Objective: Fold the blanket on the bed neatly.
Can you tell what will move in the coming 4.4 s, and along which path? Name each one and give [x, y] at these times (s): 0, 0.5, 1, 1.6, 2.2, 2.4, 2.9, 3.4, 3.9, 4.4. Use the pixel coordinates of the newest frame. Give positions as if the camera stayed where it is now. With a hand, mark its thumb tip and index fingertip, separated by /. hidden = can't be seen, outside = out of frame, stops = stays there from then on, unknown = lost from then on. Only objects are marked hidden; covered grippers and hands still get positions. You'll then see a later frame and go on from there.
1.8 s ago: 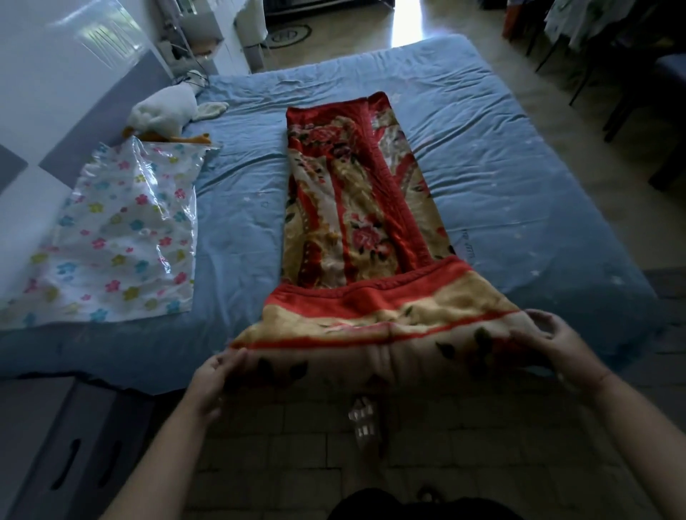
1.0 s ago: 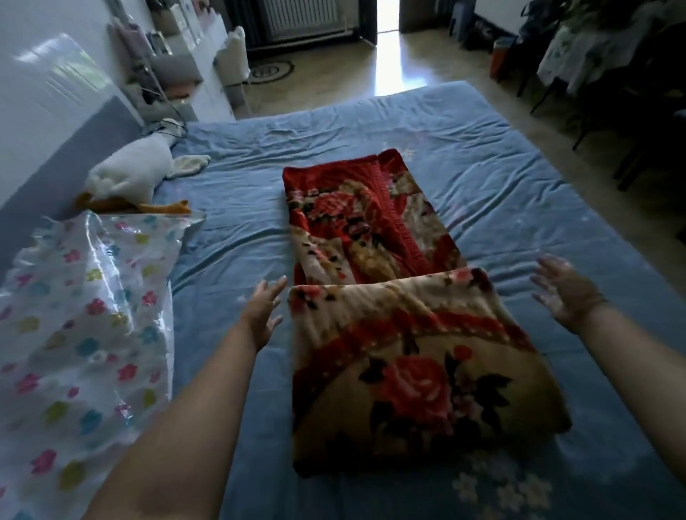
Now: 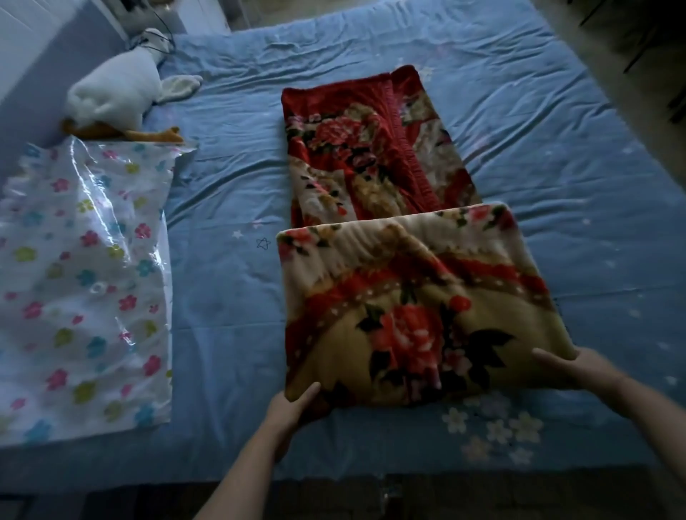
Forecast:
red and tan floral blanket: [394, 252] [480, 424] outside [440, 333] [394, 256] [391, 257] [422, 337] outside [430, 331] [372, 211]
left hand: [328, 378]/[316, 377] outside/[317, 516] outside [178, 257]/[206, 272] [301, 309]/[298, 330] [302, 334]/[297, 346] [268, 393]/[267, 406] outside [152, 208]/[209, 241] [350, 207]/[330, 185]
right hand: [540, 361]/[537, 366] outside outside outside/[684, 171] [546, 282]/[546, 288] [535, 290]/[534, 323] [618, 403]/[582, 375] outside outside/[672, 148] [398, 197]/[421, 178]

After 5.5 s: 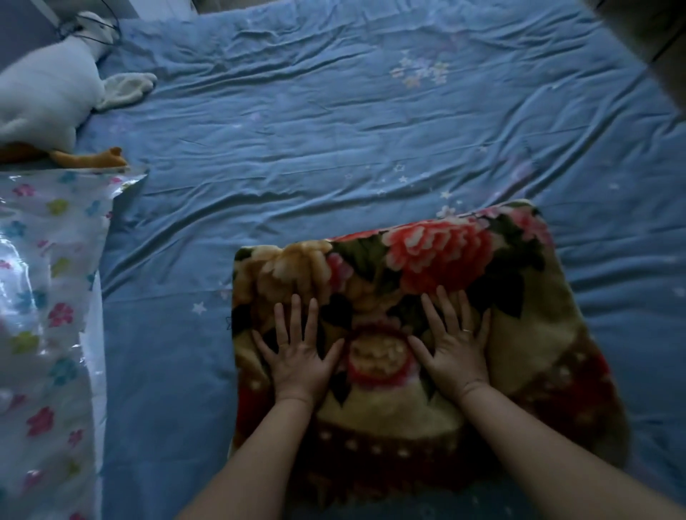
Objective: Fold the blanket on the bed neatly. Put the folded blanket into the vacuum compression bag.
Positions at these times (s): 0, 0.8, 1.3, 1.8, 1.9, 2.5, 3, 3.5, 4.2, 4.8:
red and tan floral blanket: [413, 348] [424, 394] [458, 479] [457, 485] [462, 484] [377, 394] stops
flower-print plastic vacuum bag: [48, 338] [48, 338] [48, 338] [48, 338] [48, 338] [48, 338] [68, 367] [99, 341] [156, 289] [150, 289]
left hand: [338, 334]/[307, 299] [243, 465]/[241, 464] outside outside/[345, 486] outside/[349, 478] outside outside outside [140, 469]/[129, 414] [153, 454]/[146, 424]
right hand: [409, 331]/[423, 298] outside/[593, 515] outside outside/[457, 458] outside/[453, 448] outside outside/[107, 515] [125, 426]/[131, 424] [200, 389]/[222, 402] [200, 392]/[181, 404]

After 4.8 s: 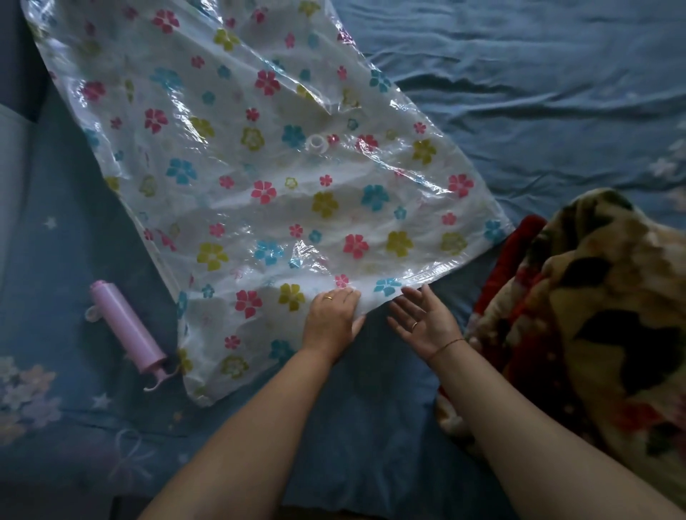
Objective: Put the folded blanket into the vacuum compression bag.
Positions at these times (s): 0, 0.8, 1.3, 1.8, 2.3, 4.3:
red and tan floral blanket: [595, 327] [595, 327] [595, 327] [595, 327] [641, 385] outside
flower-print plastic vacuum bag: [268, 172] [262, 141] [278, 165] [325, 134] [319, 131] [411, 202]
left hand: [357, 331]/[353, 303] [353, 230]/[345, 245] [299, 54]/[303, 99] outside/[369, 39] [492, 100]/[459, 133] [604, 273]/[592, 297]
right hand: [419, 284]/[401, 291] [379, 259]/[372, 276] [367, 300]/[371, 304] [433, 261]/[426, 275] [655, 284]/[658, 216] outside

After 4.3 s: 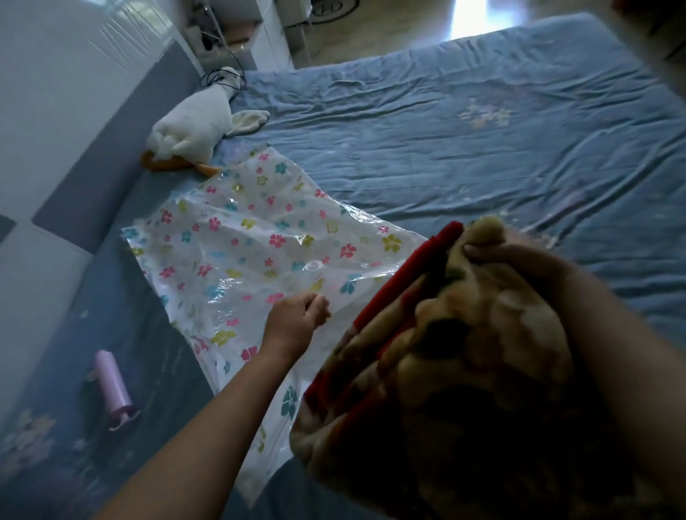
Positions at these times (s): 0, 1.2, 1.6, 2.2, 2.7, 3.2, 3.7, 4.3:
red and tan floral blanket: [482, 391] [491, 392] [487, 401] [484, 401] [484, 405] [481, 397] [438, 391] [432, 405]
flower-print plastic vacuum bag: [263, 273] [271, 274] [275, 292] [279, 293] [276, 293] [262, 295] [269, 301] [279, 283]
left hand: [322, 295]/[326, 311] [387, 331]/[382, 343] [389, 378]/[366, 357] [407, 387]/[387, 360] [392, 407]/[359, 380] [312, 439]/[309, 420] [347, 444]/[349, 443] [389, 387]/[374, 361]
right hand: [455, 255]/[450, 251] [377, 336]/[384, 306] [439, 360]/[444, 330] [428, 339]/[421, 301] [545, 439]/[575, 387] outside/[578, 519] [478, 513]/outside [536, 410]/[592, 377]

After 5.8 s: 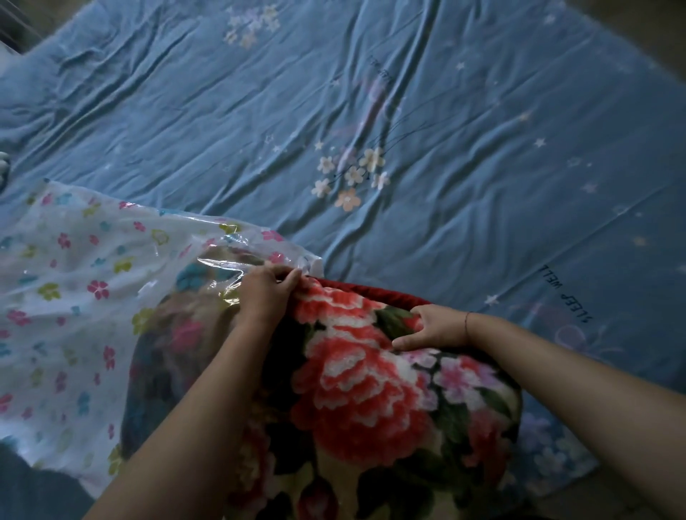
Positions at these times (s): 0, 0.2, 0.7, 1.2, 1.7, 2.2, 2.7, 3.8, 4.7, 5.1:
red and tan floral blanket: [332, 402] [335, 406] [326, 412] [312, 413] [312, 438] [285, 478] [270, 501] outside outside outside
flower-print plastic vacuum bag: [113, 322] [110, 321] [111, 331] [124, 337] [133, 372] [124, 398] [119, 425] [92, 483] outside [13, 469]
left hand: [297, 269]/[296, 272] [312, 278]/[306, 276] [320, 292]/[316, 291] [333, 319]/[319, 295] outside/[218, 506] outside/[240, 516] outside outside outside/[176, 484] [162, 519]/outside
right hand: [388, 346]/[397, 329] [391, 342]/[401, 326] [379, 358]/[405, 347] [374, 313]/[389, 301] [294, 442]/[269, 391] outside/[212, 459] [243, 507]/[246, 482] outside/[226, 467] outside/[222, 419] [240, 439]/[194, 356]

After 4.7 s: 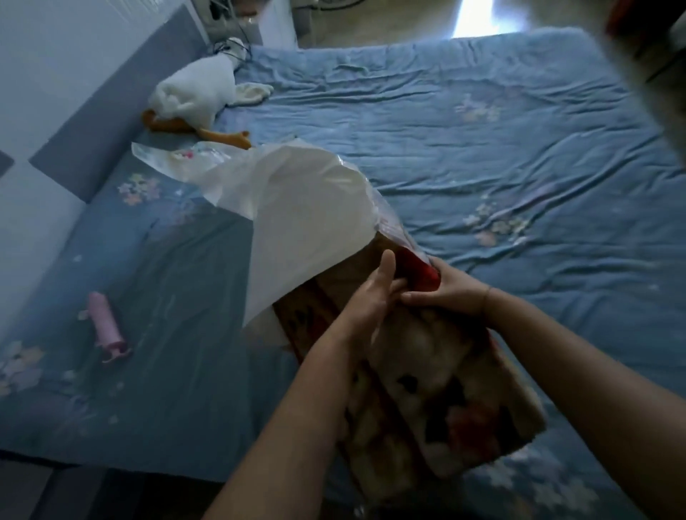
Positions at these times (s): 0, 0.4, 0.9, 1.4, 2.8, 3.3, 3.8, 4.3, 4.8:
red and tan floral blanket: [397, 338] [403, 327] [407, 323] [455, 332] [495, 373] stops
flower-print plastic vacuum bag: [300, 209] [318, 210] [334, 207] [392, 202] [389, 203] [383, 199] [390, 234] stops
left hand: [395, 250]/[407, 260] [343, 291]/[304, 255] [303, 318]/[303, 298] [434, 292]/[438, 286] [382, 298]/[376, 278] [359, 318]/[353, 296] [409, 401]/[408, 395] [478, 383]/[463, 348] [447, 385]/[455, 374]
right hand: [397, 300]/[408, 266] [422, 276]/[446, 216] [398, 258]/[393, 258] [458, 263]/[444, 255] [432, 281]/[420, 268] [416, 275]/[401, 271] [481, 344]/[463, 338] [492, 334]/[478, 309] [509, 310]/[497, 293]

